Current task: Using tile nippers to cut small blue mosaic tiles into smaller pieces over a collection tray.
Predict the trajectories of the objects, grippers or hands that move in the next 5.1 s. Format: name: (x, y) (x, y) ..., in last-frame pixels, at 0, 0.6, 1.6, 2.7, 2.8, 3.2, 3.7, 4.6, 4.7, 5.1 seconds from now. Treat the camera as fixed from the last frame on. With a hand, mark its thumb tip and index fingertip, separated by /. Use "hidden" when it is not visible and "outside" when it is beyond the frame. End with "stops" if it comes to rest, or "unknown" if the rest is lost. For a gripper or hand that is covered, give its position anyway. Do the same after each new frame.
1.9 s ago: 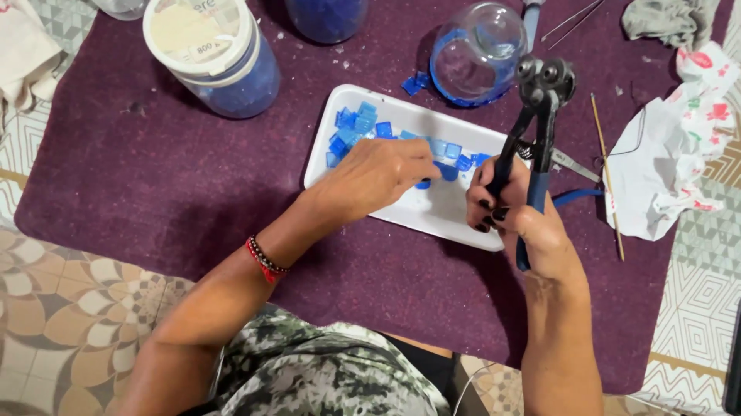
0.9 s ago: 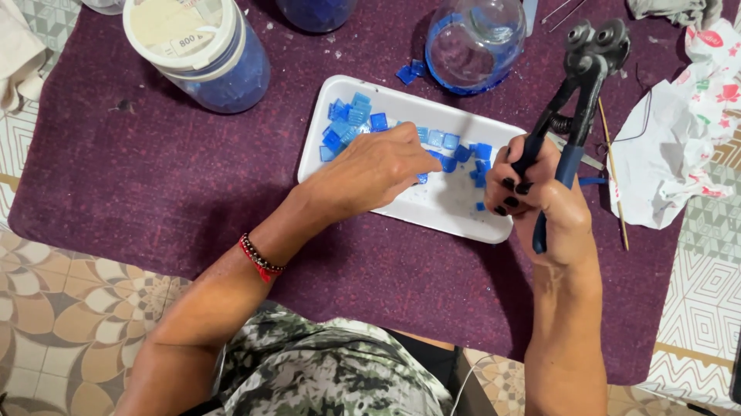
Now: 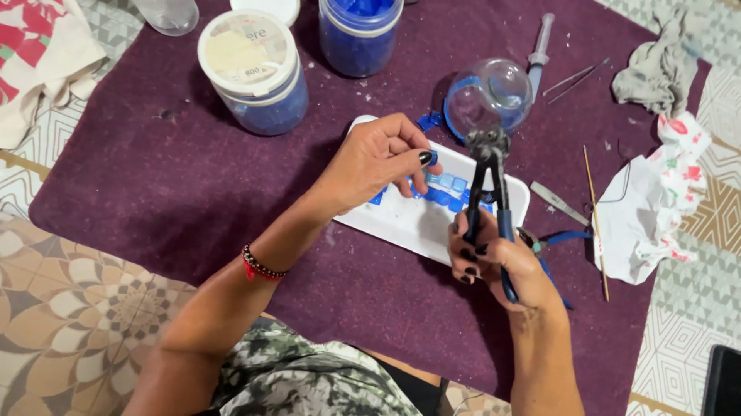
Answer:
black wheeled tile nippers with blue handles: (489, 199) (452, 213) (448, 214) stops
right hand: (478, 261)/(459, 229) (450, 281)/(424, 248) (447, 283)/(418, 251) (442, 279)/(413, 250) (442, 278)/(416, 250) (441, 273)/(419, 251) (441, 267)/(417, 250) (438, 263)/(421, 248) stops

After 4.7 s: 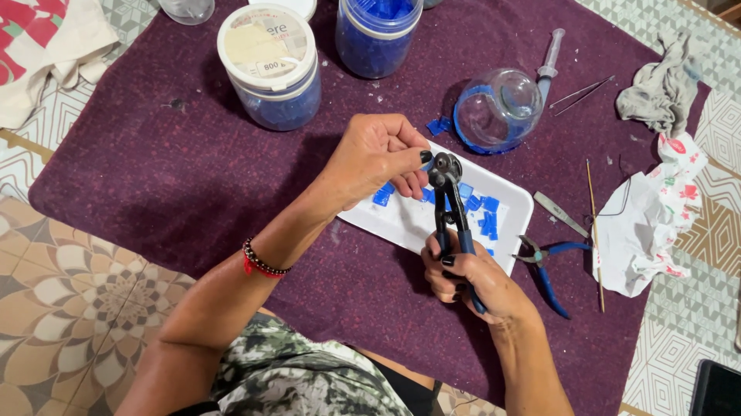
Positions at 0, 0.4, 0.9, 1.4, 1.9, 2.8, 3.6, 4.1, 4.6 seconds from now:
black wheeled tile nippers with blue handles: (450, 215) (452, 215) (452, 217) (451, 216) (452, 217) (468, 209) (453, 217) stops
left hand: (429, 159)/(430, 151) (430, 159)/(433, 153) (429, 160)/(432, 154) (429, 159)/(431, 153) (430, 162)/(432, 156) (424, 152)/(438, 139) (433, 163)/(436, 151) stops
right hand: (443, 265)/(428, 253) (445, 265)/(426, 251) (445, 267)/(427, 251) (447, 264)/(428, 250) (448, 264)/(431, 252) (468, 247)/(445, 238) (453, 270)/(423, 250) (448, 279)/(419, 253) (442, 264)/(427, 257)

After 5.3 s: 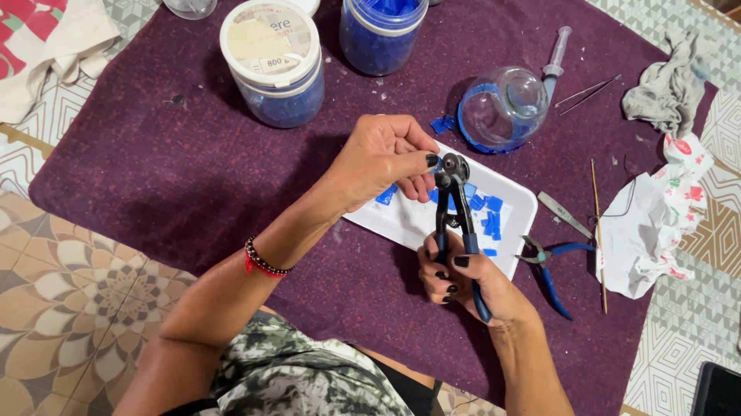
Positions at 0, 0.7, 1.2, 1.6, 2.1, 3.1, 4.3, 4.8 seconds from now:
black wheeled tile nippers with blue handles: (455, 217) (456, 218) (456, 214) (485, 204) (456, 215) (454, 216) (465, 215) (458, 216)
left hand: (436, 161)/(438, 152) (436, 163)/(439, 154) (436, 159)/(445, 150) (425, 156)/(448, 140) (438, 159)/(441, 150) (434, 164)/(436, 153) (438, 168)/(443, 142) (432, 159)/(439, 146)
right hand: (454, 266)/(426, 251) (460, 268)/(429, 251) (450, 256)/(433, 253) (484, 247)/(456, 233) (457, 264)/(429, 247) (449, 260)/(436, 256) (468, 254)/(441, 247) (463, 259)/(431, 247)

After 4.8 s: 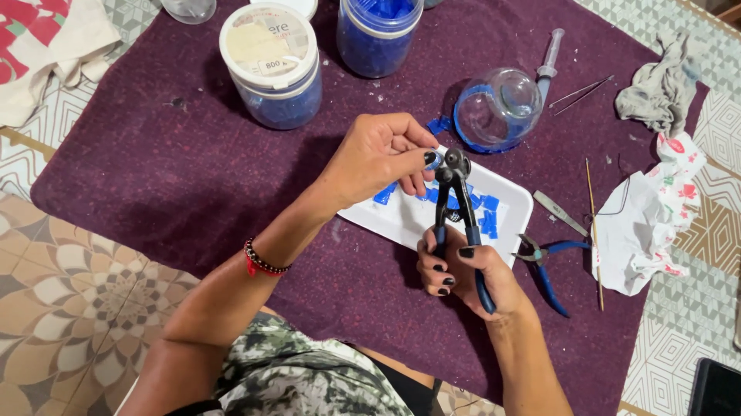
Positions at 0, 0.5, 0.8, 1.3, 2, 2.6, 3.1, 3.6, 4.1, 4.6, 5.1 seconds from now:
black wheeled tile nippers with blue handles: (455, 214) (451, 215) (448, 217) (447, 216) (449, 217) (447, 216) (448, 214) (448, 216) (452, 213) (468, 206) (474, 207)
right hand: (460, 256)/(428, 245) (454, 261)/(425, 248) (454, 270)/(418, 248) (443, 269)/(418, 250) (453, 274)/(413, 249) (442, 268)/(417, 249) (439, 259)/(426, 254) (453, 271)/(417, 250) (450, 252)/(434, 252) (469, 241)/(443, 233) (475, 247)/(447, 234)

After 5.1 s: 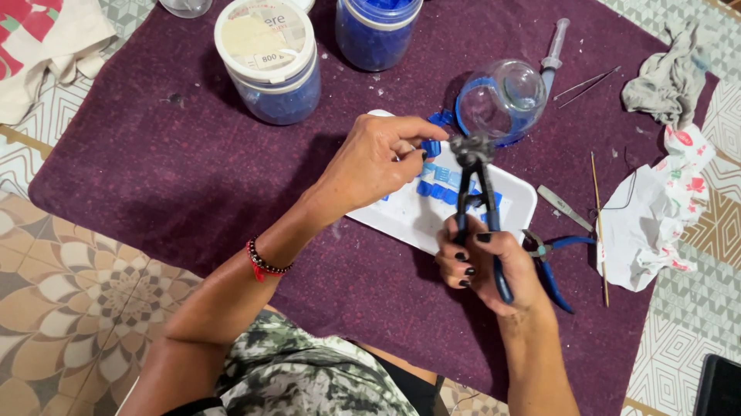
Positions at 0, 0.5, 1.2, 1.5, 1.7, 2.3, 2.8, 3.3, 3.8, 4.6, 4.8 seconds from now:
black wheeled tile nippers with blue handles: (477, 202) (566, 182) (559, 184) (551, 184) (543, 184) (511, 190) (496, 195) (496, 196) (493, 195) (486, 197) (484, 198)
small blue mosaic tile: (431, 148) (461, 209) (471, 220) (473, 218) (475, 217) (482, 213) stops
small dark blue mosaic tile: hidden hidden (382, 190) (382, 190) (382, 190) (382, 190) (387, 190) (454, 141) stops
left hand: (417, 156)/(443, 140) (442, 200)/(449, 204) (445, 207)/(440, 217) (441, 206)/(437, 216) (447, 207)/(445, 215) (373, 182)/(376, 180) (387, 193)/(383, 190) (439, 154)/(457, 126) (431, 152)/(454, 121) (428, 158)/(454, 121) (430, 159)/(453, 122)
right hand: (478, 242)/(450, 230) (537, 226)/(521, 208) (530, 231)/(516, 212) (525, 231)/(510, 212) (518, 231)/(503, 212) (500, 247)/(480, 221) (485, 248)/(468, 228) (483, 246)/(460, 226) (479, 247)/(456, 224) (474, 251)/(452, 229) (473, 254)/(449, 230)

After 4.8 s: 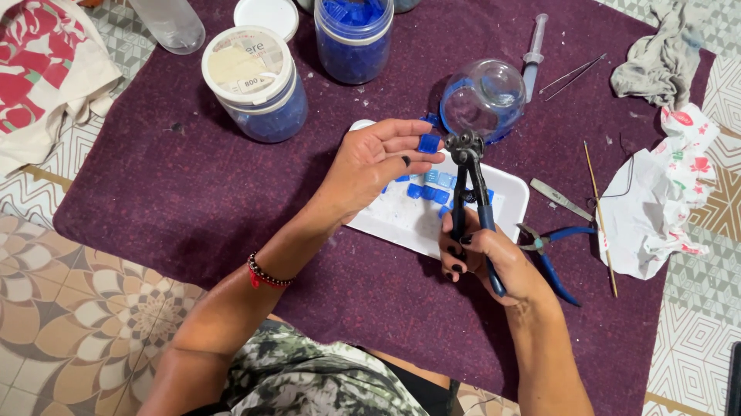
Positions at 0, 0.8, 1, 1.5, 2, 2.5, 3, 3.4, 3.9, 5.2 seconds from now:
black wheeled tile nippers with blue handles: (470, 196) (461, 203) (453, 207) (430, 214) stops
small dark blue mosaic tile: (428, 143) (421, 154) (418, 155) (412, 161) stops
left hand: (413, 163)/(432, 126) (422, 156)/(426, 140) (419, 155)/(422, 143) (404, 162)/(415, 148) (401, 165)/(414, 151) (401, 166)/(413, 155) (399, 166)/(410, 156) (405, 158)/(414, 149) stops
right hand: (464, 253)/(440, 231) (457, 258)/(432, 237) (455, 262)/(429, 242) (439, 266)/(403, 246) (439, 260)/(408, 247) (432, 258)/(410, 248) (428, 257)/(413, 248) (437, 251)/(417, 243) (442, 261)/(409, 246) (433, 256)/(414, 247)

